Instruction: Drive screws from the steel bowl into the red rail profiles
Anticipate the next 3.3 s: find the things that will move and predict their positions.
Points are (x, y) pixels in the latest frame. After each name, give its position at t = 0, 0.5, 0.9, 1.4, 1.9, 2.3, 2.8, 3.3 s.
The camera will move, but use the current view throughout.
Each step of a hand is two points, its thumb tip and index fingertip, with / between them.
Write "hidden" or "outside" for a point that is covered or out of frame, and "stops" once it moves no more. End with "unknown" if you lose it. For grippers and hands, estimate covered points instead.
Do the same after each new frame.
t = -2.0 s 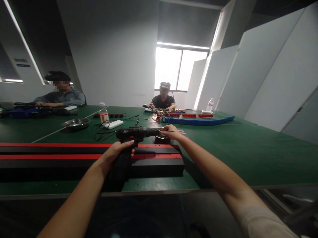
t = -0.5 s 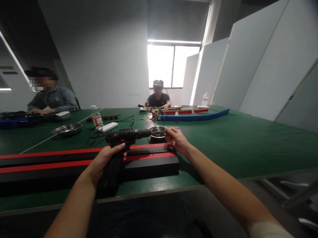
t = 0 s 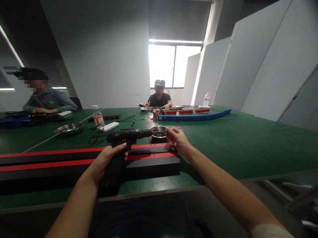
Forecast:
black cordless drill: (120, 143) (120, 143) (121, 143) (96, 128) (106, 127) (134, 112) (136, 111) (112, 123)
long red and black rail profile: (84, 153) (84, 153) (84, 153) (84, 153) (84, 153) (84, 153) (84, 153) (75, 153)
left hand: (128, 146)/(128, 149) (128, 146)/(127, 149) (129, 145)/(129, 150) (99, 136)/(98, 132) (111, 136)/(105, 131) (134, 119)/(126, 112) (133, 118)/(128, 111) (115, 133)/(112, 129)
right hand: (168, 129)/(170, 133) (167, 130)/(168, 132) (167, 130)/(168, 133) (162, 134)/(163, 136) (161, 135)/(161, 137) (160, 136)/(161, 138) (158, 141)/(159, 143) (160, 139)/(162, 142)

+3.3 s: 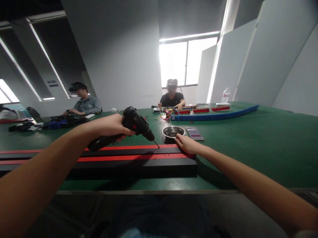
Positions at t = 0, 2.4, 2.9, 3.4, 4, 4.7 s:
black cordless drill: (130, 125) (130, 143) stops
long red and black rail profile: (102, 151) (114, 149) stops
left hand: (133, 134)/(131, 131) (137, 146)/(137, 152) stops

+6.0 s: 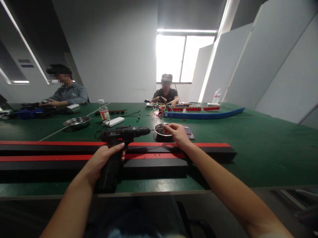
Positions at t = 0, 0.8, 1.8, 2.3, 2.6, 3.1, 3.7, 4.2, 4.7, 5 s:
black cordless drill: (117, 141) (115, 141) (153, 107) (156, 107) (146, 111) (115, 128) (111, 140) stops
long red and black rail profile: (94, 147) (94, 147) (94, 147) (94, 147) (94, 147) (122, 149) (131, 147) (136, 147) stops
left hand: (126, 145)/(125, 149) (124, 147)/(118, 157) (155, 117)/(148, 100) (151, 112)/(147, 106) (144, 122)/(140, 111) (124, 132)/(118, 137) (118, 142)/(118, 145) (116, 143)/(117, 145) stops
right hand: (163, 126)/(164, 130) (161, 129)/(163, 132) (160, 133)/(161, 136) (160, 135)/(162, 139) (160, 134)/(162, 139) (166, 139)/(168, 142) (187, 137)/(189, 140) (166, 136)/(162, 136) (164, 132)/(165, 132) (164, 131)/(165, 131)

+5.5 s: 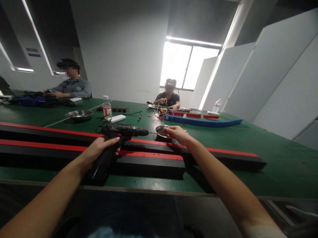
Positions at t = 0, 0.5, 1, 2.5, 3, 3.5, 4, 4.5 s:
black cordless drill: (114, 137) (114, 137) (115, 138) (127, 121) (156, 109) (162, 108) (162, 107) (144, 118)
left hand: (121, 139)/(120, 144) (121, 139)/(120, 145) (122, 140)/(120, 145) (132, 127)/(127, 127) (158, 114)/(150, 106) (160, 115)/(157, 107) (157, 116)/(154, 108) (151, 129)/(147, 129)
right hand: (163, 128)/(163, 133) (162, 131)/(164, 139) (160, 132)/(163, 140) (162, 134)/(163, 140) (163, 134)/(164, 140) (164, 135)/(164, 140) (162, 137)/(161, 142) (169, 136)/(169, 142)

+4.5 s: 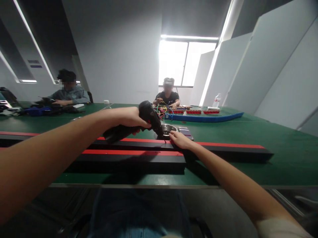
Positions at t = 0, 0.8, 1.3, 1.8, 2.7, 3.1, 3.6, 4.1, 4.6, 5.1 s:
black cordless drill: (143, 118) (126, 134) stops
long red and black rail profile: (139, 144) (148, 145) (155, 144) stops
left hand: (150, 128)/(146, 129) (134, 136)/(134, 139) (132, 136)/(134, 139) (133, 137)/(134, 139) stops
right hand: (169, 134)/(170, 139) (185, 132)/(186, 135) (169, 130)/(169, 129) (165, 135)/(158, 131) (163, 126)/(163, 128) (166, 123)/(166, 127) (165, 123)/(167, 126) (166, 122)/(167, 126) (167, 122)/(168, 126) (166, 122)/(169, 129)

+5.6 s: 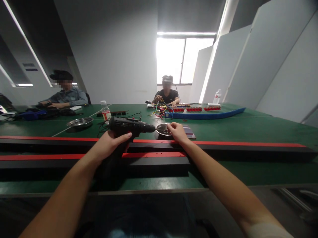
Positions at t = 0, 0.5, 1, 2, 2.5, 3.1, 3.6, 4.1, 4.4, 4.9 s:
black cordless drill: (122, 132) (128, 124) (149, 110) (160, 108) (157, 108) (155, 114) (130, 130) (124, 135) (121, 136) (119, 138)
left hand: (134, 136)/(131, 140) (134, 134)/(136, 130) (150, 115)/(140, 114) (157, 116)/(154, 107) (152, 116)/(151, 108) (157, 128)/(156, 119) (140, 135)/(134, 137) (132, 136)/(130, 143) (129, 138)/(128, 145) (127, 140)/(129, 145)
right hand: (165, 125)/(167, 130) (166, 134)/(166, 135) (168, 133)/(166, 135) (163, 135)/(164, 138) (182, 141)/(186, 147) (191, 141)/(194, 146) stops

